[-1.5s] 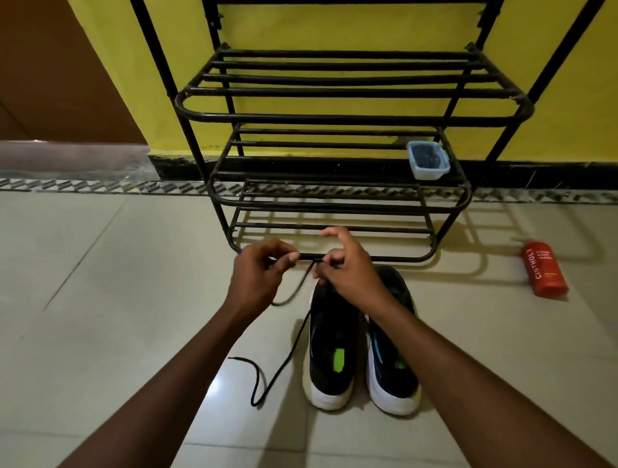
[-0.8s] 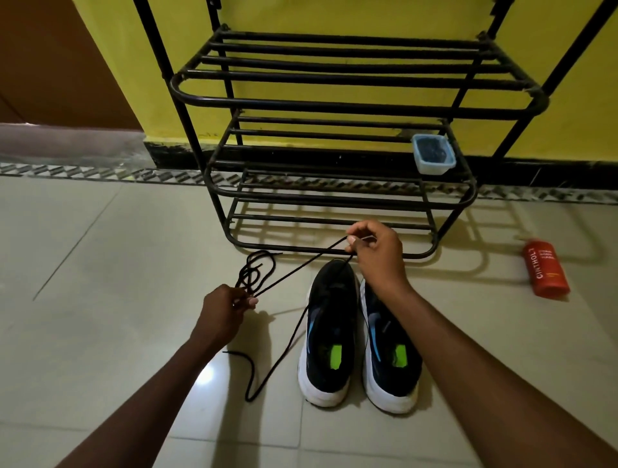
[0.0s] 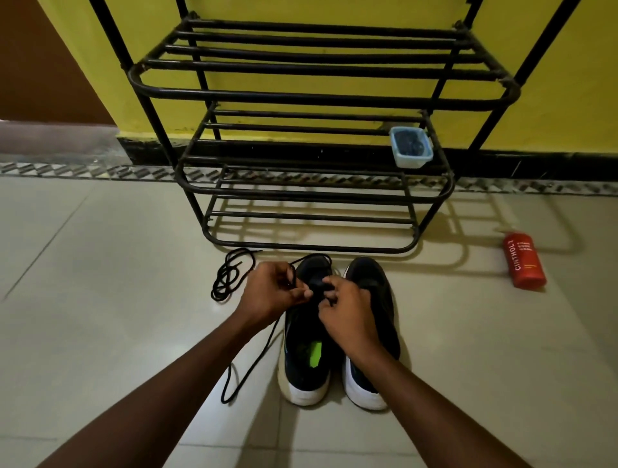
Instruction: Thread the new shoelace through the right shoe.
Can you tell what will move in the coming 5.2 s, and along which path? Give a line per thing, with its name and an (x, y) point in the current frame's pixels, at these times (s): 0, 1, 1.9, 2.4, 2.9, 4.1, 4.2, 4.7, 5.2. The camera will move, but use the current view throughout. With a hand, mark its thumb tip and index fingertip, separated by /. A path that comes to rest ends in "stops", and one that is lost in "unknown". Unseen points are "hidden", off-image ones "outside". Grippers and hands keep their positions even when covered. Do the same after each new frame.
black shoelace: (290, 280) (302, 277) (307, 278) (336, 290) (344, 289) (318, 238) (312, 241) (328, 264) (323, 270)
left hand: (303, 293)/(290, 289) (315, 292)/(315, 294) (314, 296)/(317, 293) (314, 299)/(295, 284) (315, 299)/(298, 283) (308, 240)/(309, 238) (296, 238)/(295, 237) (309, 296)/(299, 274) (294, 305)/(299, 303)
right hand: (325, 300)/(324, 279) (335, 300)/(333, 288) (331, 289)/(324, 279) (352, 257)/(342, 256) (377, 237)/(374, 243) (368, 254)/(364, 259) (370, 266)/(369, 272) (352, 276)/(355, 283) (324, 293)/(324, 293)

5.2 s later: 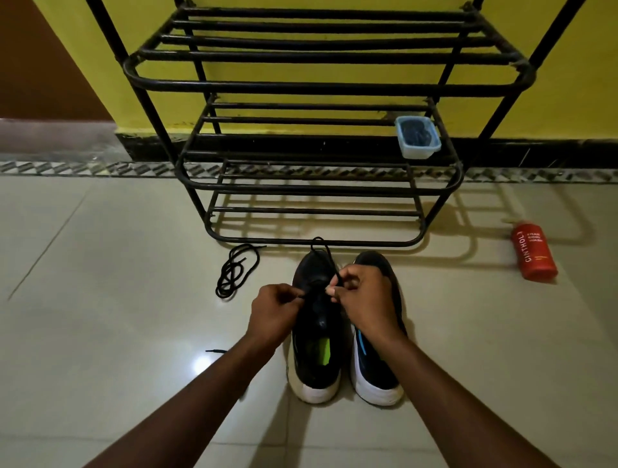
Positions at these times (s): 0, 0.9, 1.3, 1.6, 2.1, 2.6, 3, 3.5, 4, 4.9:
black shoelace: (328, 265) (313, 277) (280, 306) (279, 311) (278, 318) (269, 324) (283, 272) (280, 276) (294, 271) (326, 287)
left hand: (300, 302)/(305, 299) (300, 296)/(304, 300) (273, 271)/(272, 265) (290, 281)/(283, 290) (284, 290)/(285, 280) (297, 280)/(290, 283) (279, 251)/(282, 252) (239, 304)/(244, 307) (299, 275)/(292, 284) (325, 294)/(325, 296)
right hand: (330, 289)/(330, 289) (313, 294)/(314, 293) (327, 318)/(325, 288) (329, 317)/(333, 280) (324, 326)/(337, 279) (321, 310)/(334, 272) (305, 259)/(305, 244) (341, 238)/(341, 232) (315, 309)/(326, 291) (337, 303)/(334, 289)

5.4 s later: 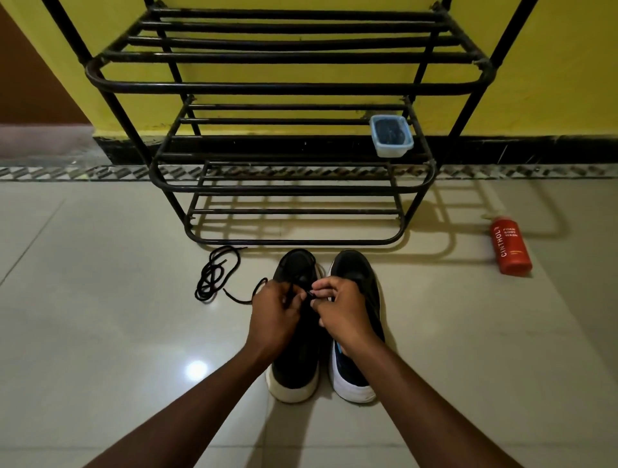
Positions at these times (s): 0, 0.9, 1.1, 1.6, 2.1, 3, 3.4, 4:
black shoelace: (305, 290) (304, 283) (303, 284) (310, 289) (322, 292) (314, 247) (304, 248) (317, 265)
left hand: (302, 295)/(308, 300) (299, 297)/(305, 290) (295, 301)/(301, 289) (298, 297)/(282, 278) (295, 298)/(288, 282) (313, 255)/(312, 239) (279, 241)/(282, 238) (296, 317)/(287, 299)
right hand: (313, 301)/(309, 289) (322, 292)/(309, 289) (322, 288)/(309, 284) (325, 284)/(329, 289) (326, 265)/(331, 277) (326, 231)/(326, 235) (350, 280)/(356, 287) (321, 272)/(322, 280)

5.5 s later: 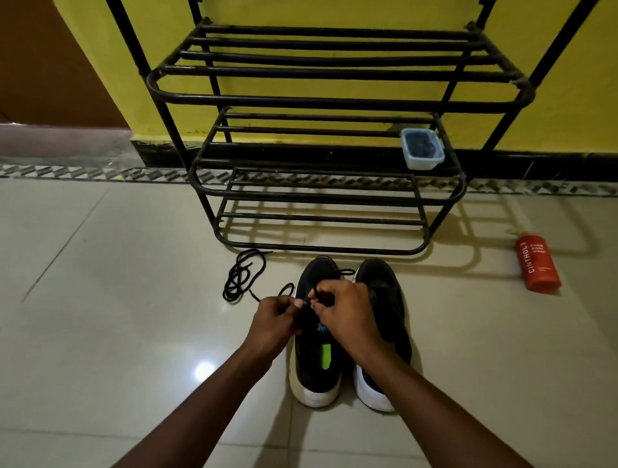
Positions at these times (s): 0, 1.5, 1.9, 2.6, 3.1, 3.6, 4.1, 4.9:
black shoelace: (309, 297) (287, 292) (294, 304) (298, 293) (290, 282) (295, 281) (303, 286) (308, 284)
left hand: (299, 300)/(309, 310) (283, 263)/(290, 281) (300, 305)/(303, 300) (305, 267)/(306, 268) (264, 300)/(270, 307) (289, 282)/(294, 293) (307, 286)/(298, 292) (323, 300)/(324, 302)
right hand: (313, 301)/(309, 296) (338, 322)/(334, 302) (338, 323)/(332, 300) (305, 290)/(307, 257) (337, 245)/(332, 244) (318, 300)/(331, 292) (341, 305)/(336, 297) (345, 306)/(343, 299)

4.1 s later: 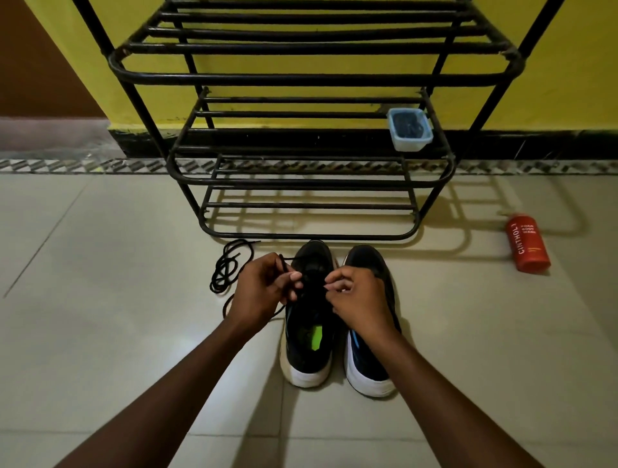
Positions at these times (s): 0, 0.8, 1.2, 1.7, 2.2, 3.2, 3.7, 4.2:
black shoelace: (290, 275) (295, 273) (297, 274) (299, 273) (299, 272) (300, 276) (306, 276) (330, 268)
left hand: (294, 275)/(285, 282) (311, 288)/(312, 291) (317, 290)/(315, 294) (317, 289)/(308, 296) (316, 287)/(304, 299) (320, 294)/(319, 292) (319, 297)/(313, 287) (318, 299)/(291, 275)
right hand: (329, 293)/(324, 286) (334, 294)/(331, 286) (335, 294)/(331, 285) (334, 294)/(331, 286) (335, 293)/(334, 283) (334, 288)/(331, 283) (349, 270)/(339, 266) (343, 241)/(341, 253)

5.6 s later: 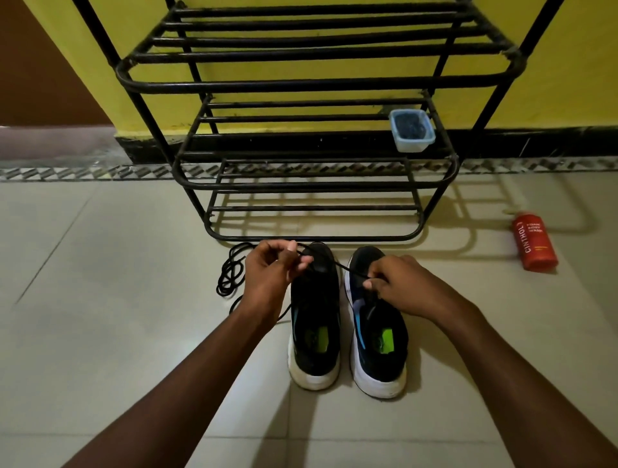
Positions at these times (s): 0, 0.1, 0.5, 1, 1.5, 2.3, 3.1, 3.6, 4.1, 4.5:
black shoelace: (323, 257) (334, 247) (336, 273) (303, 289) (302, 290) (304, 290) (306, 291) (306, 294) (287, 302) (281, 286)
left hand: (294, 246)/(296, 248) (302, 263)/(297, 257) (303, 303)/(301, 298) (298, 305)/(301, 303) (298, 304)/(300, 301) (298, 300)/(303, 298) (304, 297)/(310, 296) (297, 297)/(307, 295) (264, 267)/(271, 269) (270, 257)/(274, 280)
right hand: (365, 280)/(374, 290) (360, 276)/(369, 289) (340, 281)/(339, 274) (311, 290)/(313, 275) (309, 289)/(310, 279) (308, 290)/(308, 278) (312, 290)/(314, 282) (310, 292)/(318, 282) (325, 308)/(330, 277) (331, 308)/(335, 277)

